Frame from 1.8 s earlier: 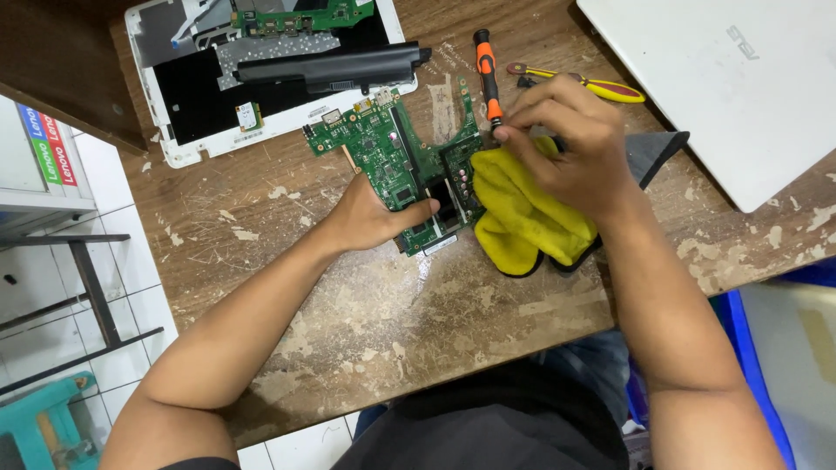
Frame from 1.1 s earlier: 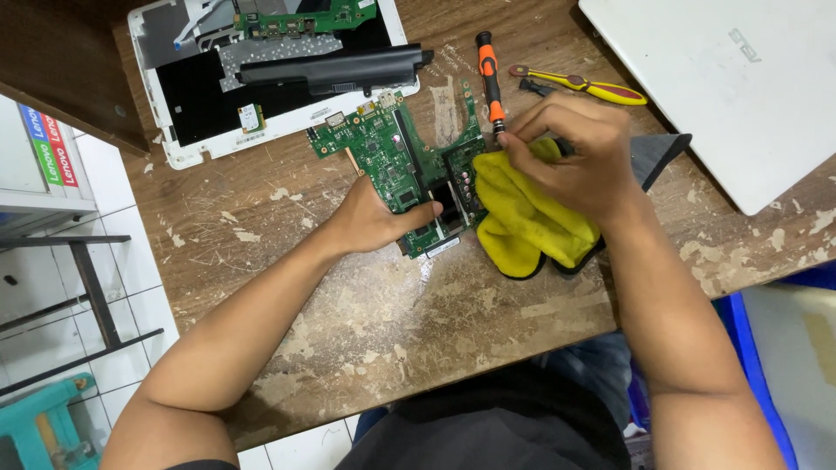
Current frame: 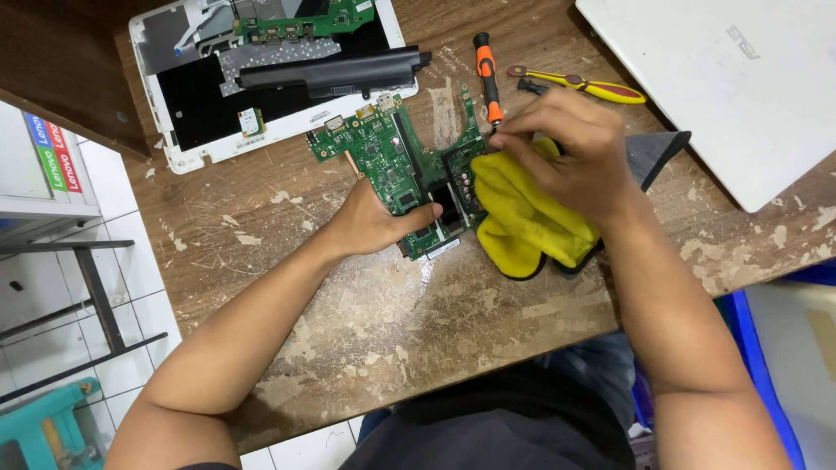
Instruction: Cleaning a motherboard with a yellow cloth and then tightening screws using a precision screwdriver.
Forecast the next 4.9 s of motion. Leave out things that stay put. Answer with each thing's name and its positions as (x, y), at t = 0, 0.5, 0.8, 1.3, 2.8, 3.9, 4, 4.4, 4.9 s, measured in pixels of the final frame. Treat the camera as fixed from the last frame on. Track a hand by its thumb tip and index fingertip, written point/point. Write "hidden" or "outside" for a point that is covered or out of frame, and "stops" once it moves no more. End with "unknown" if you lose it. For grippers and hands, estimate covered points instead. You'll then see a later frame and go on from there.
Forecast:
green laptop motherboard: (410, 178) (411, 177) (411, 177) (411, 178) (421, 181) stops
yellow and grey microfiber cloth: (547, 214) (547, 214) (547, 214) (552, 225) (569, 231) (564, 235) (564, 237) (565, 229) (561, 222)
left hand: (434, 212)/(436, 191) (434, 212)/(436, 188) (435, 212)/(437, 189) (431, 214)/(427, 195) (440, 203)/(443, 174) (439, 199)/(441, 178) (438, 198)/(440, 178) (440, 199)/(441, 182) (448, 203)/(448, 189)
right hand: (485, 135)/(495, 137) (491, 131)/(497, 143) (480, 157)/(498, 158) (480, 184)/(476, 163) (512, 192)/(503, 189) (496, 197)/(494, 189) (498, 194)/(494, 187) (504, 183)/(504, 171) (501, 180)/(498, 164)

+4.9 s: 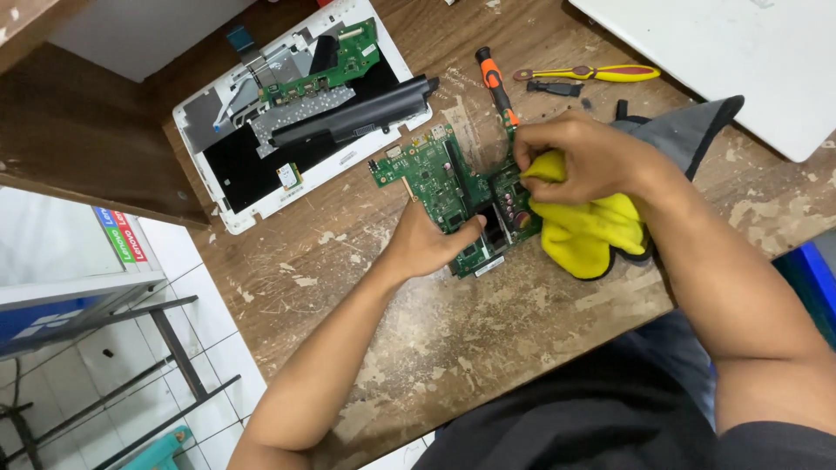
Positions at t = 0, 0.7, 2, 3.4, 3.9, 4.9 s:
yellow and grey microfiber cloth: (598, 213) (598, 214) (609, 217) (626, 213) (626, 213) (620, 206)
left hand: (484, 217)/(480, 203) (486, 213)/(480, 203) (471, 203)/(458, 165) (453, 212)/(460, 184) (480, 217)/(480, 183) (484, 219)/(477, 179)
right hand: (530, 184)/(524, 170) (524, 189)/(523, 169) (523, 198)/(527, 179) (529, 207)/(527, 199) (530, 196)/(522, 195) (530, 190)/(526, 185)

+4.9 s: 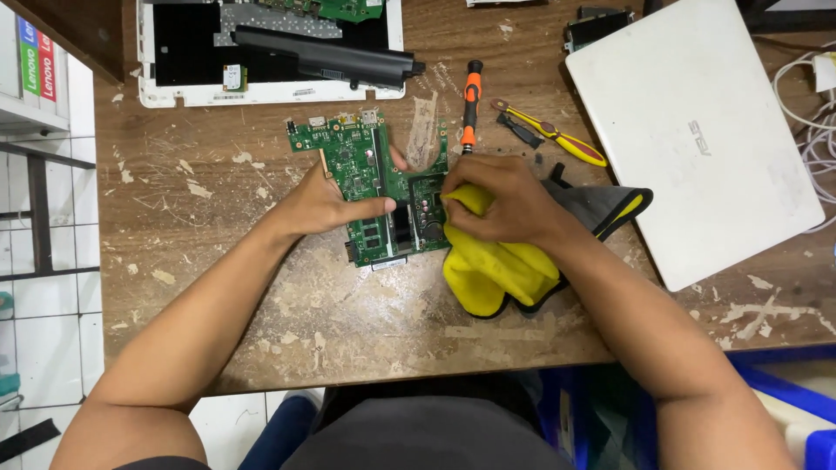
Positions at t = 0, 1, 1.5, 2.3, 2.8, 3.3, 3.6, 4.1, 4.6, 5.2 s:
yellow and grey microfiber cloth: (512, 252) (530, 245) (529, 246) (521, 246) (522, 249) (518, 244) stops
left hand: (394, 208)/(405, 167) (405, 198)/(402, 158) (401, 183)/(394, 153) (395, 180)/(389, 156) (397, 173)/(390, 152) (399, 178)/(396, 160) (400, 179)/(399, 163) (405, 191)/(405, 171) (407, 194)/(400, 165) (406, 198)/(409, 168)
right hand: (446, 201)/(444, 194) (470, 202)/(470, 191) (464, 210)/(464, 198) (454, 202)/(455, 192) (457, 208)/(461, 199) (461, 197)/(469, 181) (460, 200)/(467, 183) (463, 199)/(470, 181) (460, 201)/(468, 184) (461, 189)/(472, 171)

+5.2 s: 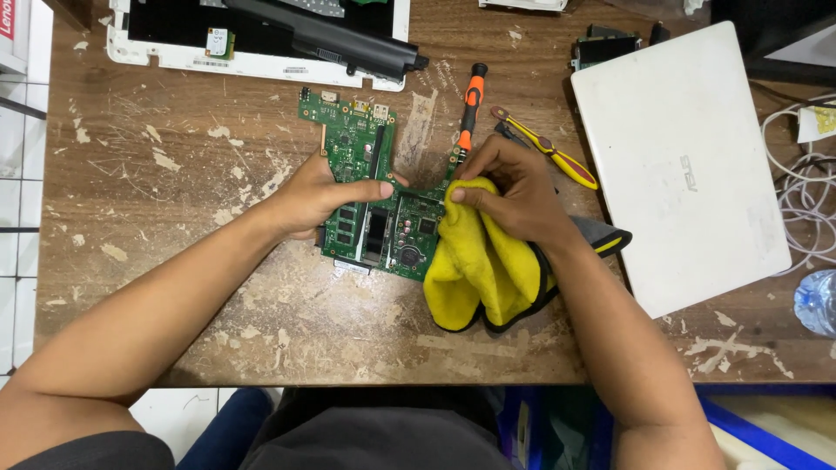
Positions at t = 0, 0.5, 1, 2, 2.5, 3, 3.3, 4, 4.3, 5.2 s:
left hand: (392, 198)/(399, 166) (388, 189)/(394, 162) (388, 185)/(396, 165) (384, 194)/(394, 173) (363, 203)/(370, 180) (389, 198)/(396, 170) (376, 198)/(384, 173) (360, 187)/(366, 169) (365, 181)/(370, 164) (360, 188)/(367, 172)

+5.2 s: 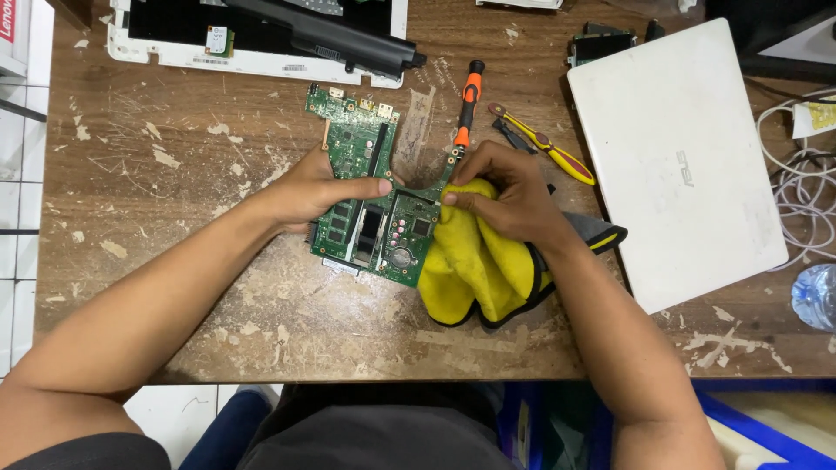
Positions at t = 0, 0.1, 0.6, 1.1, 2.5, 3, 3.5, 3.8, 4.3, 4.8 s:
left hand: (358, 184)/(365, 168) (359, 181)/(366, 165) (375, 180)/(381, 164) (367, 178)/(372, 166) (372, 185)/(376, 170) (372, 187)/(380, 170) (375, 191)/(385, 171) (384, 194)/(395, 174) stops
right hand: (447, 198)/(459, 185) (447, 197)/(460, 184) (442, 204)/(454, 188) (447, 205)/(453, 192) (454, 186)/(467, 169) (453, 193)/(462, 172) (466, 179)/(471, 161) (458, 188)/(467, 171) (458, 192)/(463, 173) (456, 188)/(454, 181)

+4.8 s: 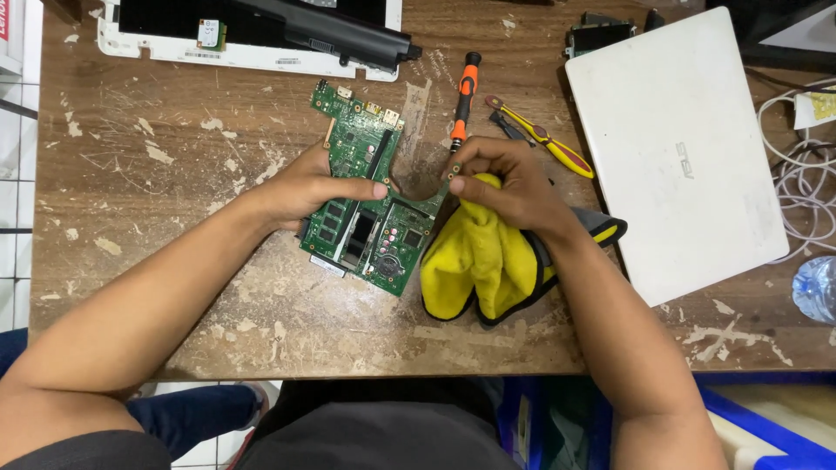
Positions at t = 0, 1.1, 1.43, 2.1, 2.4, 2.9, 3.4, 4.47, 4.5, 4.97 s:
yellow and grey microfiber cloth: (496, 249) (494, 245) (493, 244) (493, 240) (493, 241) (491, 243) (490, 249) (494, 227) (495, 227) (486, 260)
left hand: (378, 191)/(388, 173) (377, 186)/(379, 179) (379, 185)/(371, 185) (382, 184)/(359, 195) (381, 183)/(350, 200) (379, 179)/(336, 204) (373, 181)/(341, 200) (369, 193)/(377, 171) (369, 195)/(378, 171) (370, 201)/(386, 167)
right hand: (452, 183)/(450, 176) (449, 174)/(454, 180) (447, 174)/(453, 182) (454, 156)/(459, 163) (461, 180)/(464, 167) (450, 180)/(463, 175) (445, 193)/(459, 186) (483, 142)/(493, 143) (489, 139)/(499, 141) (441, 188)/(436, 189)

